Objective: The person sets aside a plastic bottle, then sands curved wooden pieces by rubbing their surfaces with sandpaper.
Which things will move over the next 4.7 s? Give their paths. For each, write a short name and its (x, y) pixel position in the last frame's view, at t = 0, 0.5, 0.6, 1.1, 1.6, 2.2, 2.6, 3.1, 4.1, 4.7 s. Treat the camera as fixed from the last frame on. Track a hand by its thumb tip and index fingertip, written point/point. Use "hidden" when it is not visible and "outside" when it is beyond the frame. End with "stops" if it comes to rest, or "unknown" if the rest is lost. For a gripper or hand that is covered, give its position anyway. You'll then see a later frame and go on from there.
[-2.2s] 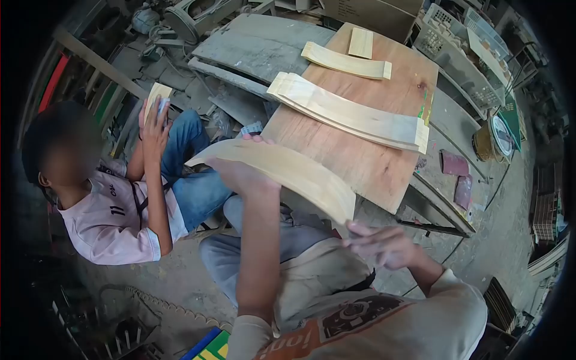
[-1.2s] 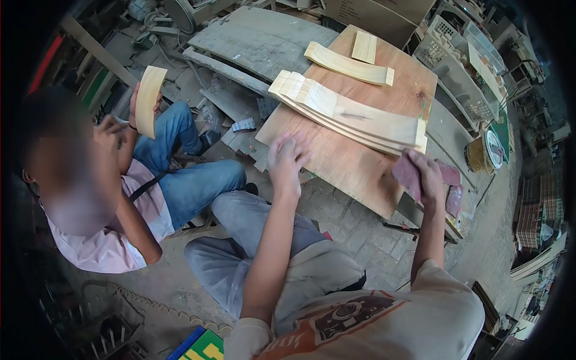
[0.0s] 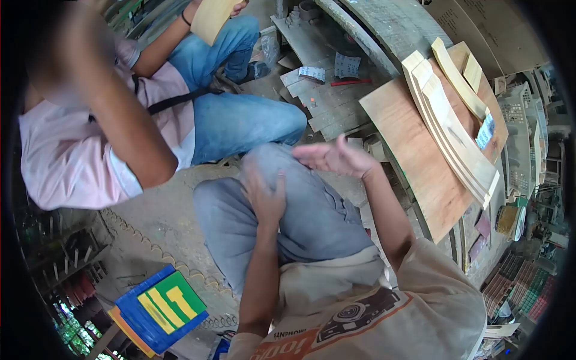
clear plastic bottle with red label: hidden (346, 52) (346, 52) (350, 52) (340, 140) (327, 289) (342, 316) (397, 222) hidden outside
red bottle cap: hidden hidden hidden (352, 68) (367, 168) (313, 270) (279, 346) (293, 288) (310, 205) (309, 204)
left hand: (277, 173)/(251, 161) (246, 171)/(259, 159) (250, 168)/(260, 162) (254, 164)/(257, 159) (333, 191)/(321, 157) (295, 351)/(255, 323) (287, 341)/(275, 342) (293, 301)/(282, 294) (311, 189)/(307, 215) (308, 186)/(310, 211)
right hand: (338, 133)/(299, 148) (332, 44)/(344, 54) (338, 39)/(353, 48) (340, 55)/(357, 54) (344, 168)/(366, 137) (329, 318)/(313, 294) (367, 339)/(336, 326) (382, 233)/(409, 204) unknown

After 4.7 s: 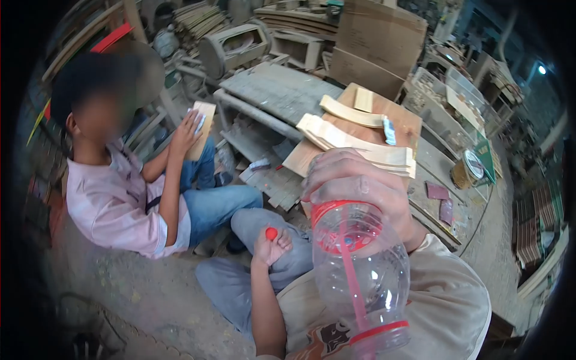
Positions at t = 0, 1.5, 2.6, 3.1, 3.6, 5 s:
clear plastic bottle with red label: (358, 265) (252, 252) (248, 218) (267, 228) (270, 263) (272, 138)
red bottle cap: (271, 234) (209, 240) (233, 208) hidden hidden (270, 143)
left hand: (266, 223)/(273, 239) (202, 236)/(217, 242) (243, 211)/(225, 203) (248, 191)/(254, 191) (246, 213)/(261, 201) (236, 194)/(240, 192)
right hand: (330, 260)/(318, 197) (244, 257)/(225, 242) (248, 228)/(236, 209) (279, 241)/(276, 222) (285, 255)/(259, 264) (269, 136)/(274, 131)

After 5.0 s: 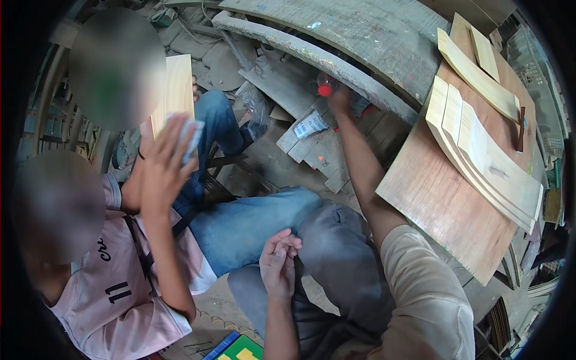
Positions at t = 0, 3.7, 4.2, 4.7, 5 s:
left hand: (282, 250)/(287, 230) (312, 242)/(314, 240) (315, 245)/(317, 243) (331, 246)/(335, 240) (336, 247)/(340, 241)

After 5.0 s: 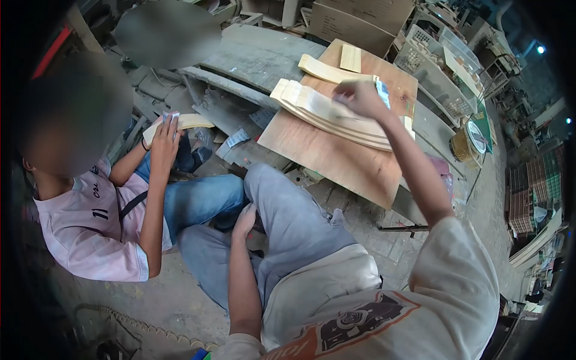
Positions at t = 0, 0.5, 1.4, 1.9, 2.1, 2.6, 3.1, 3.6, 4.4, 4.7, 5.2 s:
curved wooden slat with dark knot: (333, 75) (333, 75) (325, 206) (288, 274) (274, 292) (219, 300) (232, 282) (222, 312) stops
maroon sandpaper with blue backing: (383, 94) (383, 94) (383, 94) (382, 97) (387, 94) (285, 280) (231, 301) (244, 294) (244, 294) (244, 293) (231, 262)
left hand: (253, 203)/(258, 204) (252, 209)/(255, 212) (266, 255)/(317, 222) (205, 258)/(234, 243) (152, 142)/(149, 134) outside/(211, 323) (254, 321)/(228, 309) outside unknown
right hand: (334, 106)/(338, 95) (360, 94)/(368, 77) (379, 164)/(366, 113) (370, 99)/(380, 99) (380, 89)/(382, 88) (287, 293)/(278, 278) (241, 319)/(228, 310) (250, 308)/(241, 303) (250, 308)/(243, 303) (251, 309)/(242, 303) (238, 277)/(224, 263)

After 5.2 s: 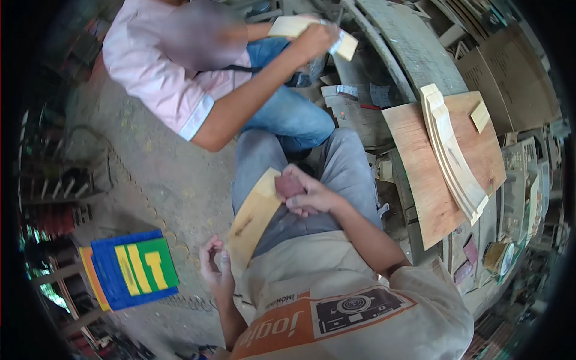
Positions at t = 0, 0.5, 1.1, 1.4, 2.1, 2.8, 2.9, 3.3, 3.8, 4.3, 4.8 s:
maroon sandpaper with blue backing: (288, 185) (305, 161) (305, 162) (305, 163) (303, 150) (303, 152) (303, 152) (303, 153) (303, 153) (303, 154) (305, 160)
left hand: (224, 248)/(214, 235) outside/(202, 308) outside outside (303, 205)/(326, 203) (314, 207)/(332, 206) (314, 206)/(332, 205) (312, 208)/(330, 209) (313, 211)/(332, 211) (315, 212)/(328, 213) (262, 215)/(269, 215)
right hand: (287, 204)/(283, 181) (300, 159)/(301, 154) (296, 164)/(298, 151) (296, 164)/(298, 153) (296, 162)/(301, 144) (298, 161)/(303, 144) (298, 161)/(303, 144) (295, 162)/(301, 145) (295, 164)/(296, 145) (296, 164)/(297, 145) (294, 167)/(297, 155)

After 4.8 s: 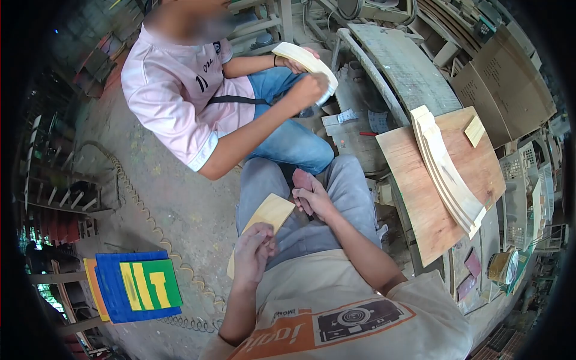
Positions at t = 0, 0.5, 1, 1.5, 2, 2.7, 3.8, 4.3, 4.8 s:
curved wooden slat with dark knot: (265, 221) (265, 221) (265, 221) (265, 221) (265, 221) (262, 233) (323, 224) (323, 218) (335, 213)
maroon sandpaper with blue backing: (302, 184) (302, 184) (301, 184) (300, 183) (300, 182) (302, 181) (378, 177) (356, 194) (361, 183)
left hand: (262, 232)/(268, 233) (239, 228)/(244, 228) (246, 231)/(251, 230) (247, 230)/(251, 230) (248, 229)/(252, 231) (248, 232)/(239, 228) (295, 231)/(299, 229) (303, 233)/(307, 222) (316, 226)/(323, 215)
right hand: (294, 191)/(297, 181) (294, 191)/(298, 183) (294, 191)/(297, 184) (293, 191)/(295, 182) (292, 191)/(294, 182) (294, 189)/(299, 182) (382, 182)/(385, 158) (353, 201)/(354, 184) (359, 185)/(360, 179)

